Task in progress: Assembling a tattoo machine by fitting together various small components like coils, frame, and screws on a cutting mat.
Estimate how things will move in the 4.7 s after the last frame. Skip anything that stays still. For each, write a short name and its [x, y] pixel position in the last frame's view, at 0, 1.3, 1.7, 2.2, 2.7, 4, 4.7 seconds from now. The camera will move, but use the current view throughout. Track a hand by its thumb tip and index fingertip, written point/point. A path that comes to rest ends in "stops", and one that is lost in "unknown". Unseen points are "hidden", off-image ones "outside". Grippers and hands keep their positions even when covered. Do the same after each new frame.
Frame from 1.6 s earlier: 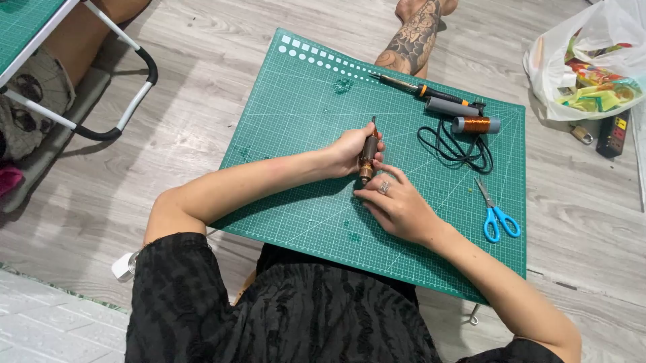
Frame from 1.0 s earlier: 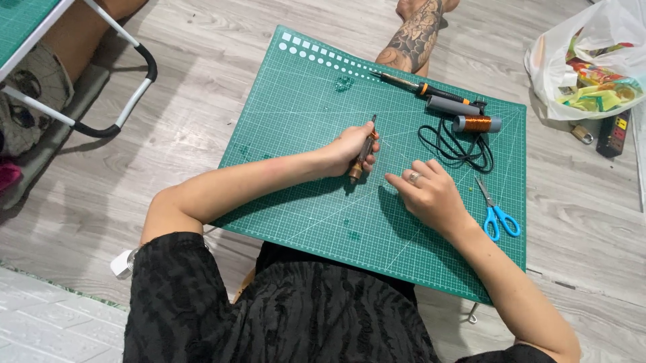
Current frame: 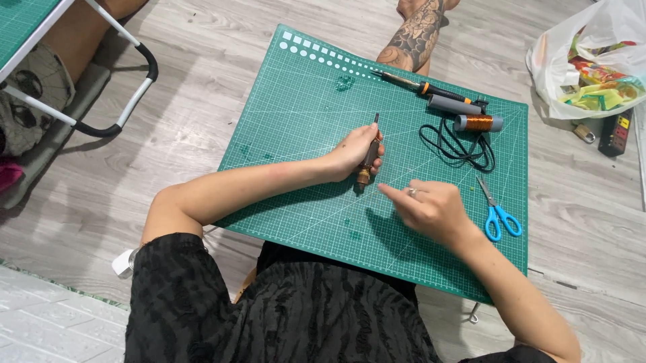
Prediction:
motor armature with copper windings: [369, 156] [371, 158] [366, 156] [368, 159] [376, 152] [390, 198] [389, 201]
left hand: [371, 122]/[380, 137] [380, 129]/[386, 145] [378, 129]/[380, 146] [384, 133]/[385, 148] [391, 149]/[386, 161] [398, 206]/[406, 191] [398, 205]/[405, 197]
right hand: [400, 189]/[381, 185] [437, 161]/[456, 168] [485, 155]/[488, 134] [456, 187]/[463, 171] [400, 177]/[401, 168] [420, 175]/[407, 175] [420, 183]/[419, 184]

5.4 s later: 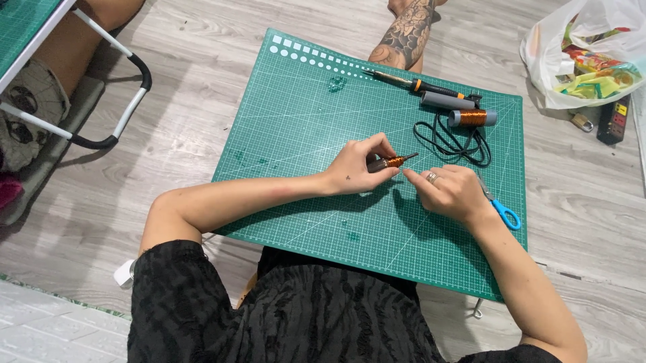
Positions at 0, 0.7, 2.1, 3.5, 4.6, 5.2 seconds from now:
motor armature with copper windings: [376, 165] [380, 182] [387, 169] [388, 176] [384, 160] [392, 178]
left hand: [396, 171]/[394, 156] [399, 187]/[399, 175] [400, 175]/[395, 162] [404, 183]/[401, 162] [399, 167]/[402, 152] [403, 187]/[403, 173]
right hand: [419, 171]/[406, 168] [419, 169]/[409, 176] [414, 174]/[409, 176] [411, 171]/[413, 175] [423, 162]/[412, 166] [423, 158]/[417, 160]

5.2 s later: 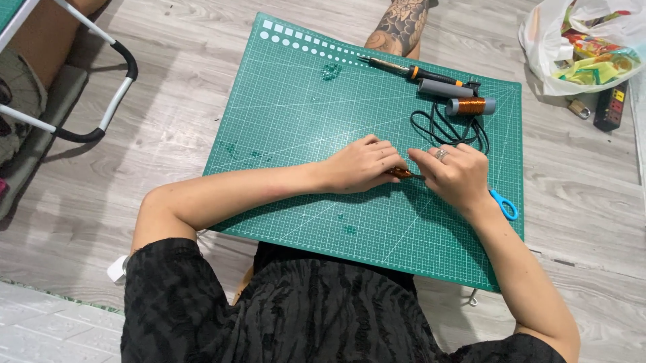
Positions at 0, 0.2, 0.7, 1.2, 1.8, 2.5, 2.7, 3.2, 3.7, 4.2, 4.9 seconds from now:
motor armature with copper windings: [391, 171] [390, 171] [390, 167] [380, 148] [377, 142] [395, 177] [394, 176] [389, 163] [384, 149] [383, 147] [391, 170]
left hand: [402, 181]/[402, 166] [402, 181]/[401, 163] [396, 170]/[396, 159] [394, 150]/[398, 140] [394, 144]/[398, 134] [402, 184]/[409, 173] [401, 188]/[403, 172] [397, 169]/[391, 154] [391, 153]/[390, 141] [393, 151]/[398, 138] [398, 176]/[402, 165]
right hand: [422, 151]/[416, 153] [419, 155]/[419, 155] [410, 164]/[412, 170] [418, 157]/[405, 159] [419, 159]/[399, 155] [413, 159]/[406, 149] [413, 157]/[419, 157] [406, 165]/[411, 169] [420, 162]/[403, 155] [420, 162]/[399, 159] [418, 160]/[412, 157]

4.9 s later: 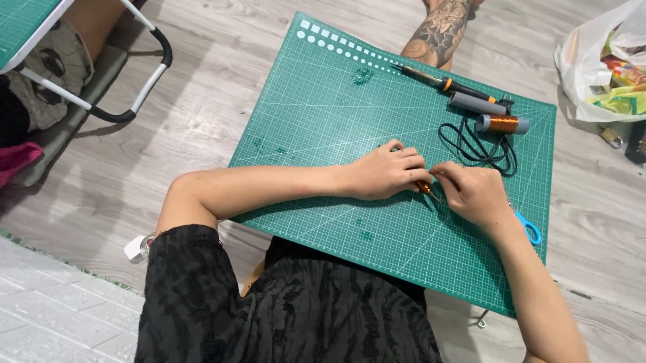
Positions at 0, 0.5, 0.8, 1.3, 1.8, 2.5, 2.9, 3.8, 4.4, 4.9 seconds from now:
left hand: [420, 187]/[426, 176] [421, 191]/[423, 177] [420, 190]/[423, 177] [418, 183]/[419, 177] [420, 195]/[419, 178] [416, 191]/[423, 185] stops
right hand: [442, 173]/[436, 169] [443, 170]/[439, 170] [446, 169]/[447, 169] [447, 170]/[447, 169] [451, 167]/[457, 170] [456, 165]/[458, 168] [453, 166]/[455, 167] [447, 172]/[449, 171] [445, 189]/[442, 184] [453, 179]/[452, 176]

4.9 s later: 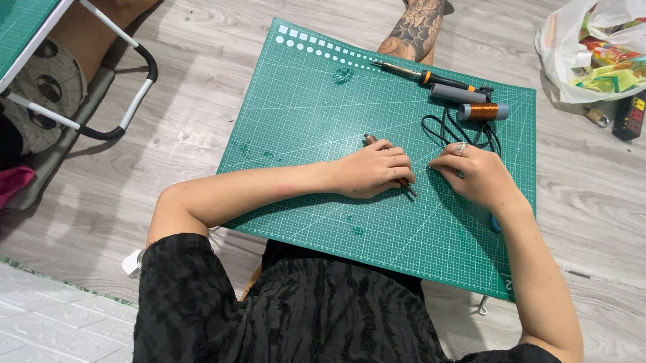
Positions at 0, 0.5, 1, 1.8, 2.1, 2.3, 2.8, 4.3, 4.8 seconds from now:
left hand: [402, 185]/[407, 178] [402, 184]/[408, 178] [400, 184]/[407, 178] [401, 185]/[406, 181] [400, 184]/[404, 181] [400, 184]/[404, 180] [400, 185]/[407, 183] [400, 192]/[408, 185] [395, 184]/[420, 164]
right hand: [440, 169]/[439, 166] [441, 165]/[444, 162] [440, 162]/[446, 164] [446, 165]/[446, 164] [447, 174]/[447, 174] [447, 171]/[447, 172] [439, 160]/[443, 159] [432, 158]/[429, 155] [428, 157]/[426, 155]

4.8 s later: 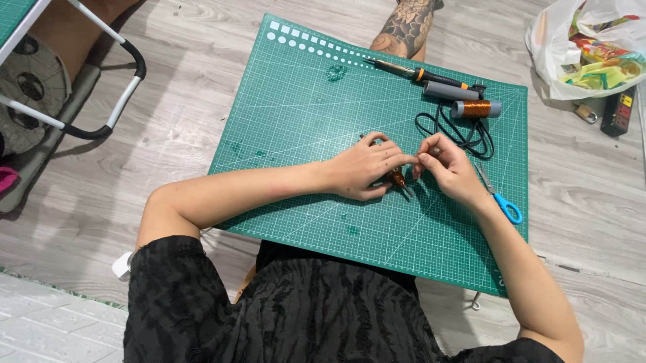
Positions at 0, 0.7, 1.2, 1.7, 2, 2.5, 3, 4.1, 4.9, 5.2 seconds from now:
motor armature with copper windings: [389, 169] [383, 149] [381, 149] [377, 151] [377, 151] [372, 150] [372, 147] [374, 149] [371, 136] [369, 139]
left hand: [389, 182]/[414, 162] [386, 156]/[392, 139] [378, 162]/[390, 148] [395, 174]/[391, 150] [396, 169]/[392, 154] [394, 164]/[392, 149] [396, 164]/[391, 150] [391, 157]/[382, 135] [389, 141]/[367, 125] [386, 146]/[369, 129]
right hand: [421, 155]/[419, 153] [446, 144]/[442, 141] [511, 121]/[514, 118] [528, 117]/[534, 115] [526, 117]/[531, 116] [531, 126]/[535, 118] [523, 124]/[527, 117] [487, 133]/[491, 129] [508, 158]/[513, 157] [545, 154]/[550, 152]

